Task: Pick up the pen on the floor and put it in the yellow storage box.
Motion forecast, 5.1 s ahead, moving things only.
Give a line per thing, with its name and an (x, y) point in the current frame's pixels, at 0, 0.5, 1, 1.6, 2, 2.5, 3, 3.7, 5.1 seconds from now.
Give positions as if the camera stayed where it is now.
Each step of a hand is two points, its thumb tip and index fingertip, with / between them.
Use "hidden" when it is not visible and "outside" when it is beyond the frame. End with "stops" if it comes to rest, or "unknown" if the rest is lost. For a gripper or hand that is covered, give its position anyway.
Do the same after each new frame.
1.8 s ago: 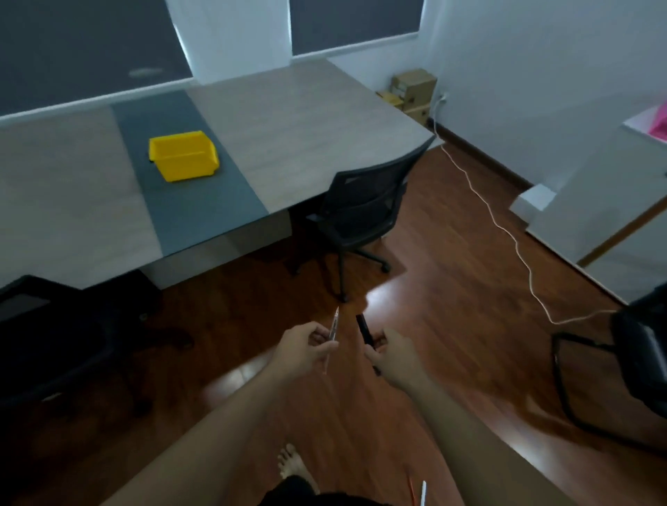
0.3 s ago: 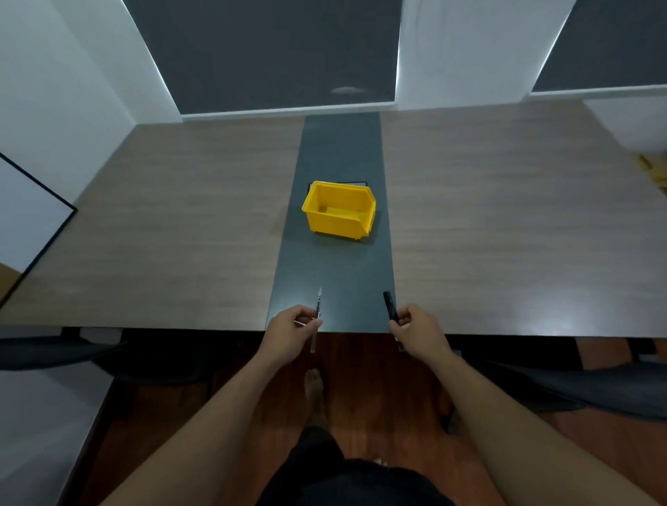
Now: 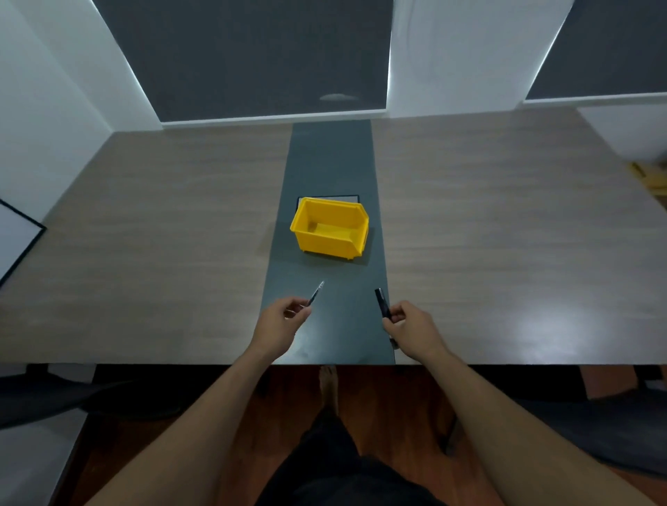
slim clear pen: (312, 298) (307, 217) (305, 217) (307, 223) hidden hidden hidden hidden hidden
black marker pen: (386, 314) (369, 243) (352, 233) (333, 228) (319, 223) (319, 223) (319, 223) hidden hidden
left hand: (308, 309)/(308, 307) (302, 224)/(301, 222) (300, 219)/(301, 220) (307, 219)/(308, 216) (298, 220)/(296, 212) (286, 284)/(283, 272) (258, 359)/(261, 341) (232, 481)/(247, 453) outside
right hand: (385, 320)/(388, 318) (367, 242)/(369, 244) (345, 225)/(351, 227) (335, 215)/(335, 214) (337, 217)/(343, 216) (340, 279)/(345, 276) (336, 358)/(342, 348) outside/(309, 498) unknown

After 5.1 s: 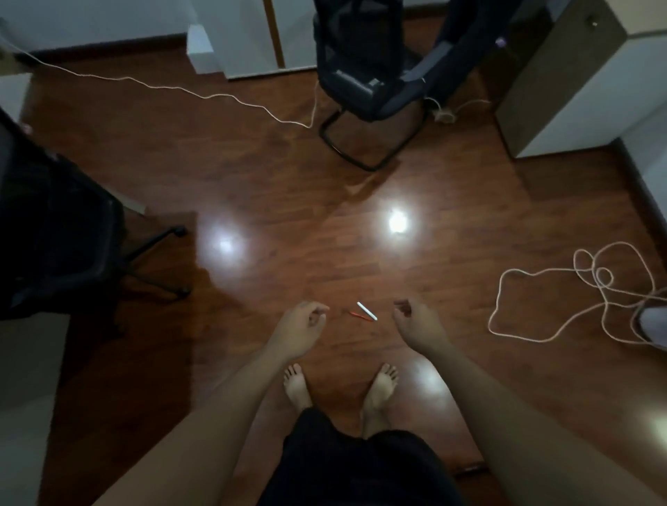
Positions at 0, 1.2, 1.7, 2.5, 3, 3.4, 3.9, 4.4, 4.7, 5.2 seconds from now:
red pen: (361, 316) (357, 312) (341, 309) (277, 298) (126, 324) (27, 359) outside outside outside outside
white pen: (367, 311) (365, 309) (355, 302) (319, 278) (181, 291) (85, 314) outside outside outside outside
left hand: (323, 314)/(327, 309) (356, 319)/(355, 311) unknown
right hand: (396, 313)/(397, 306) (365, 314)/(368, 310) unknown

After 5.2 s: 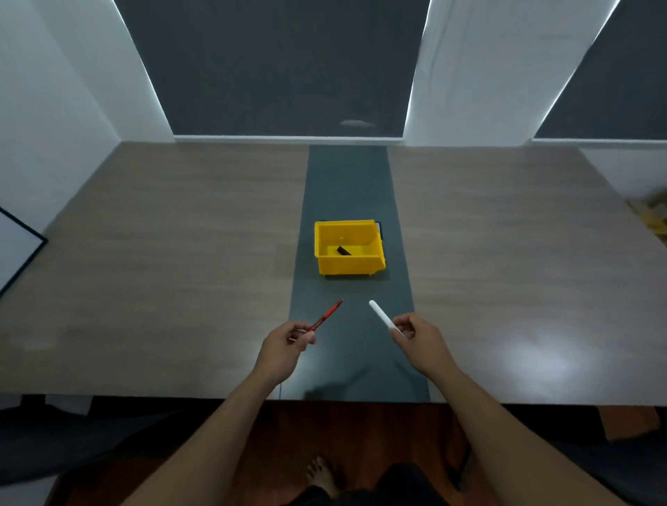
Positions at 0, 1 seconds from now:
red pen: (320, 320) (337, 245)
white pen: (386, 319) (375, 243)
left hand: (311, 334)/(312, 333) (330, 244)/(329, 245)
right hand: (394, 332)/(394, 328) (380, 244)/(377, 244)

